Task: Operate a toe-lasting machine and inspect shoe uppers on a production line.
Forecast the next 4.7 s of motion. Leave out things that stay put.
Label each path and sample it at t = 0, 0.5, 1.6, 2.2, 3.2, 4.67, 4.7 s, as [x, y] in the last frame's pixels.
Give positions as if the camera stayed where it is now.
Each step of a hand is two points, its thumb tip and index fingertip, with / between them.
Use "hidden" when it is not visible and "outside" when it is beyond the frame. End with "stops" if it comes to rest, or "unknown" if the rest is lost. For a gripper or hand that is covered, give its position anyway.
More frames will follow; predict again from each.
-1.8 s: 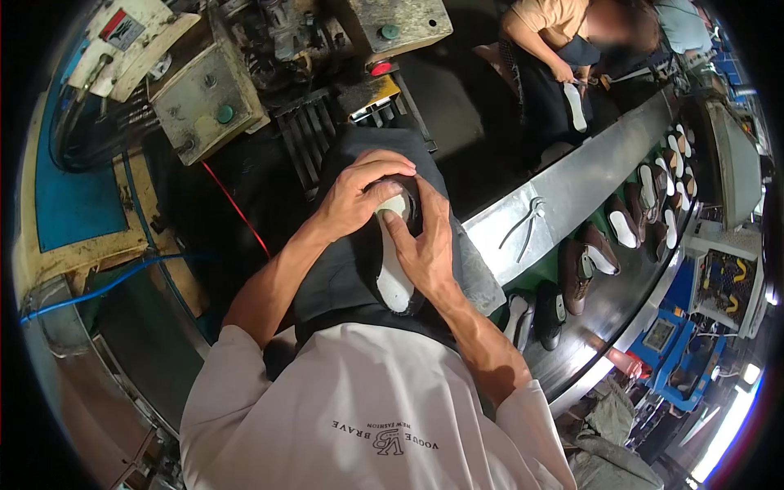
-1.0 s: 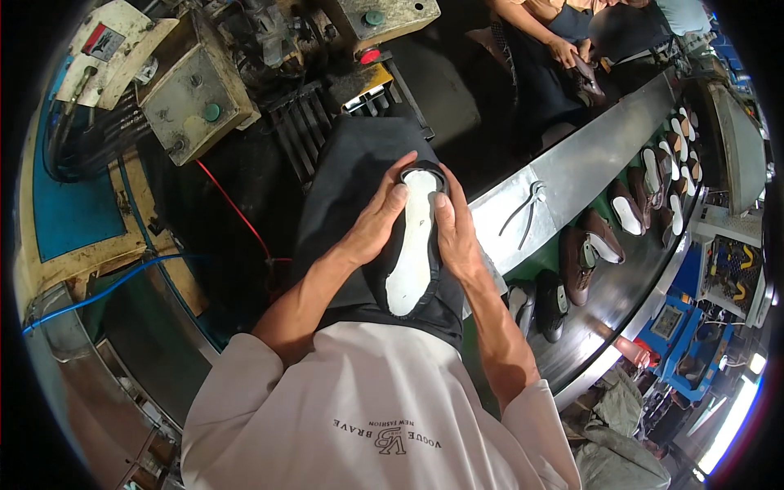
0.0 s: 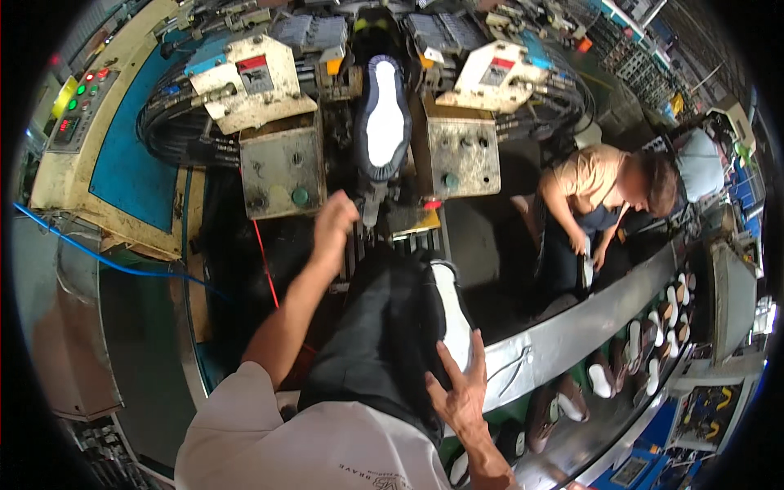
black shoe with white insole: [451, 321] [416, 123] [374, 73] [377, 129] stops
black shoe with white insole: [383, 116] [338, 141] [322, 205] [304, 165] [276, 295] hidden hidden
black shoe with white insole: [463, 467] [463, 467] hidden hidden hidden [476, 426] [480, 418]
left hand: [348, 206]/[348, 195] [299, 149]/[324, 124] [311, 226]/[307, 190] [297, 193]/[281, 150] [267, 316]/[257, 276] [490, 379]/[512, 359] [500, 383]/[524, 361]
right hand: [429, 378]/[439, 347] [405, 188]/[403, 137] [350, 87]/[356, 54] [347, 140]/[361, 112] [339, 338]/[344, 292] [480, 434]/[493, 427] [486, 426]/[498, 418]

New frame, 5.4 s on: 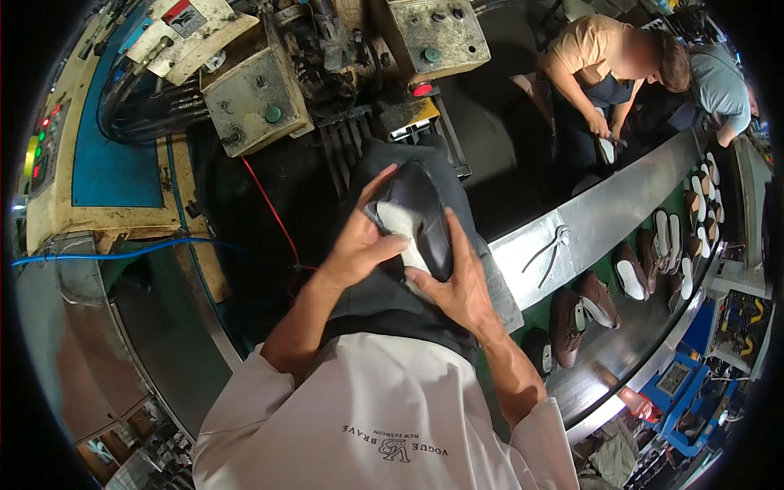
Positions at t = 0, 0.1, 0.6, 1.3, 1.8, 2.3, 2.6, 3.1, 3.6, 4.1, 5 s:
black shoe with white insole: [321, 12] [321, 12] [321, 12] [321, 12] [321, 12] [321, 12] [321, 12] [321, 12] [280, 30] [276, 184] [334, 133]
black shoe with white insole: [412, 228] [413, 216] [396, 238] [429, 255] [442, 254] [442, 232] [442, 231] [448, 214] outside outside outside
left hand: [405, 238]/[394, 170] [345, 250]/[387, 162] [396, 269]/[391, 182] [429, 201]/[437, 178] [427, 204]/[437, 181] [430, 189]/[420, 165] [422, 174]/[427, 170] [372, 140]/[378, 134] [239, 50]/[269, 29] [243, 195]/[287, 181] [308, 130]/[323, 122]
right hand: [409, 275]/[451, 210] [416, 265]/[460, 197] [410, 276]/[435, 210] [425, 221]/[452, 187] [466, 220]/[464, 194] [435, 300]/[423, 264] [446, 303]/[428, 271] [458, 288]/[446, 256] [363, 44]/[335, 2] [317, 46]/[299, 7] outside

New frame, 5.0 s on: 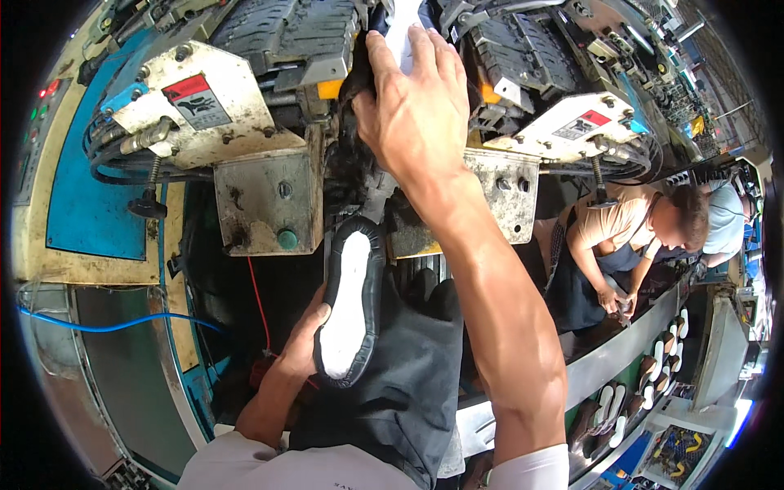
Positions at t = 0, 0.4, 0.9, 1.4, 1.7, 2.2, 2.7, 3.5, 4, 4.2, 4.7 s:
black shoe with white insole: [350, 301] [288, 333] [107, 312] hidden hidden hidden hidden hidden hidden hidden hidden
black shoe with white insole: [403, 37] [409, 37] [428, 86] stops
black shoe with white insole: outside outside outside outside outside outside [448, 461] [426, 469] [428, 462] [426, 462] [428, 456]
left hand: [327, 307]/[341, 278] [269, 356]/[283, 320] [147, 327]/[123, 314] [425, 406]/[438, 392] [424, 402]/[435, 390] [467, 478]/[477, 449] [415, 443]/[434, 410] [441, 436]/[450, 407] [437, 421]/[441, 397] [429, 427]/[437, 397] [436, 410]/[445, 391]
right hand: [367, 92]/[380, 34] [400, 116]/[397, 58] [460, 377]/[456, 365] outside outside outside/[468, 473] [463, 437]/[460, 422] [433, 442]/[460, 409] [424, 434]/[456, 406] [451, 452]/[464, 399] [428, 426]/[454, 387]

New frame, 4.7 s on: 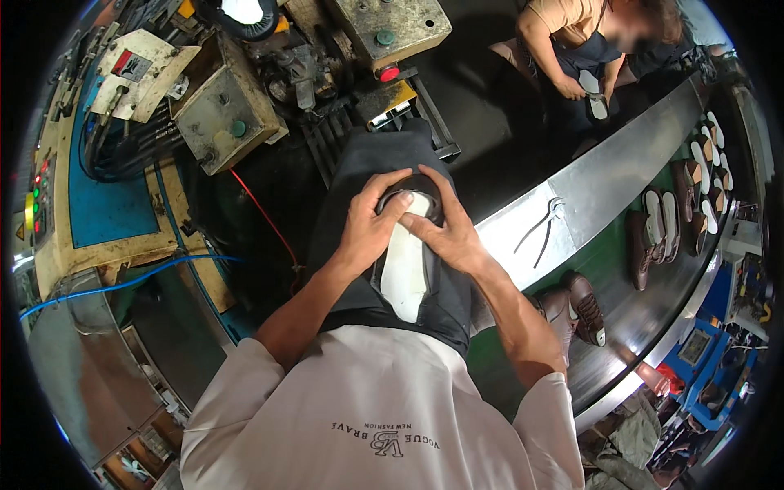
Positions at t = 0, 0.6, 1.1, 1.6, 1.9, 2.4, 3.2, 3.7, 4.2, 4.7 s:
black shoe with white insole: [244, 15] [244, 15] [244, 15] [244, 15] [244, 15] [244, 15] [139, 115] [201, 208] [234, 210] [277, 178]
black shoe with white insole: [405, 251] [409, 254] [411, 252] [412, 244] [423, 217] [419, 210] outside [235, 6] [237, 2] outside
left hand: [405, 198]/[409, 175] [405, 202]/[414, 175] [412, 203]/[423, 178] [391, 276]/[391, 225] [393, 203]/[381, 169] [396, 163]/[400, 163] [150, 163]/[217, 116] [204, 230]/[259, 201] [230, 214]/[289, 196] [264, 184]/[314, 174]
right hand: [402, 220]/[421, 169] [426, 207]/[424, 175] [426, 215]/[427, 177] [424, 292]/[444, 228] [427, 297]/[410, 253] [439, 296]/[414, 262] [262, 50]/[232, 18] [264, 65]/[239, 35] [267, 63]/[244, 28] [241, 14]/outside

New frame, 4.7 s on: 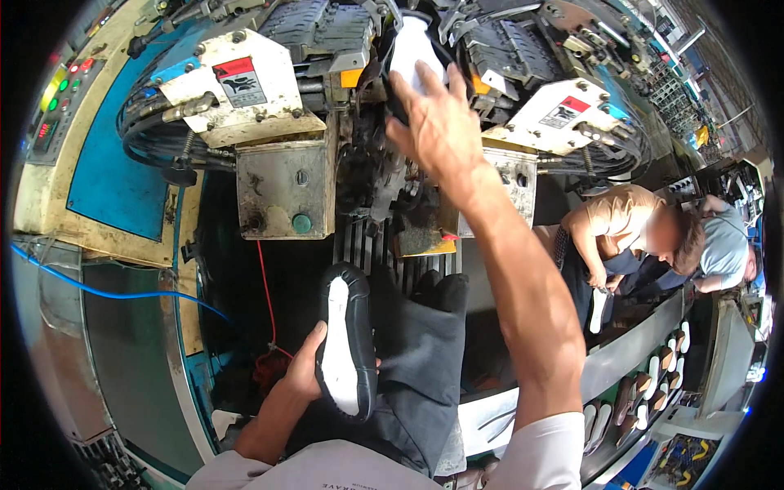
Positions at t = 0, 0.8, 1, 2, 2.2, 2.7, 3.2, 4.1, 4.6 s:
black shoe with white insole: [347, 343] [339, 305] [358, 322] hidden hidden hidden hidden hidden hidden
black shoe with white insole: [414, 61] [400, 156] stops
brown leather shoe with white insole: hidden hidden hidden outside outside [439, 483] [496, 470] [414, 426] [415, 446]
left hand: [317, 320]/[364, 329] [315, 292]/[350, 289] [332, 328]/[348, 294] [266, 289]/[270, 275] [420, 355]/[428, 344] [398, 371]/[404, 364] [439, 421]/[448, 414] [387, 414]/[402, 381] [412, 405]/[430, 365]
right hand: [394, 125]/[398, 75] [390, 232]/[425, 178] [369, 367]/[384, 321] [525, 446]/[527, 435] outside [413, 485]/outside [466, 468]/[492, 480] [435, 437]/[433, 416] [416, 422]/[448, 380]

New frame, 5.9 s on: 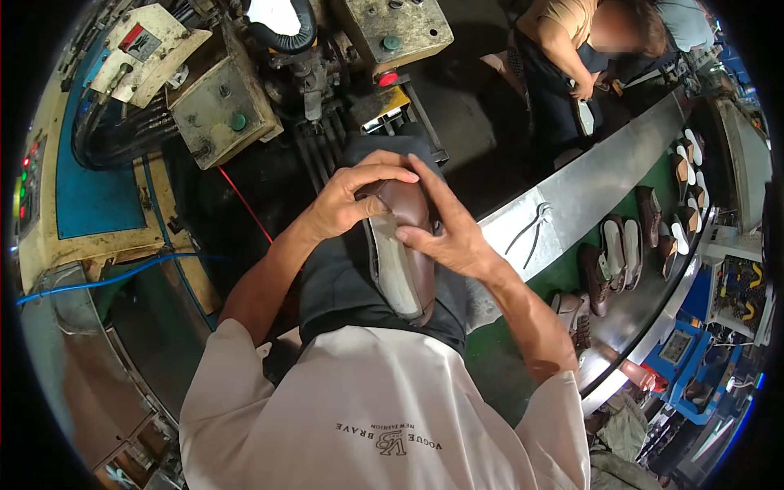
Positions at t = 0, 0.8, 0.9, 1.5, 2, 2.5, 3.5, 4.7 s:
black shoe with white insole: [278, 22] [278, 22] [278, 22] [278, 22] [278, 22] [278, 22] [254, 208] [286, 185]
brown leather shoe with white insole: [401, 251] [418, 246] [419, 244] [421, 232] [420, 227] [431, 205] outside outside
left hand: [392, 219]/[414, 179] [411, 197]/[414, 177] [410, 194]/[416, 178] [412, 256]/[409, 225] [401, 172]/[402, 158] [341, 120]/[348, 119] [212, 215]/[268, 190] [255, 171]/[294, 168]
right hand: [400, 235]/[417, 157] [417, 205]/[430, 170] [416, 203]/[431, 169] [416, 312]/[421, 258] [422, 295]/[414, 260] [438, 285]/[439, 243] [294, 47]/[284, 6] outside

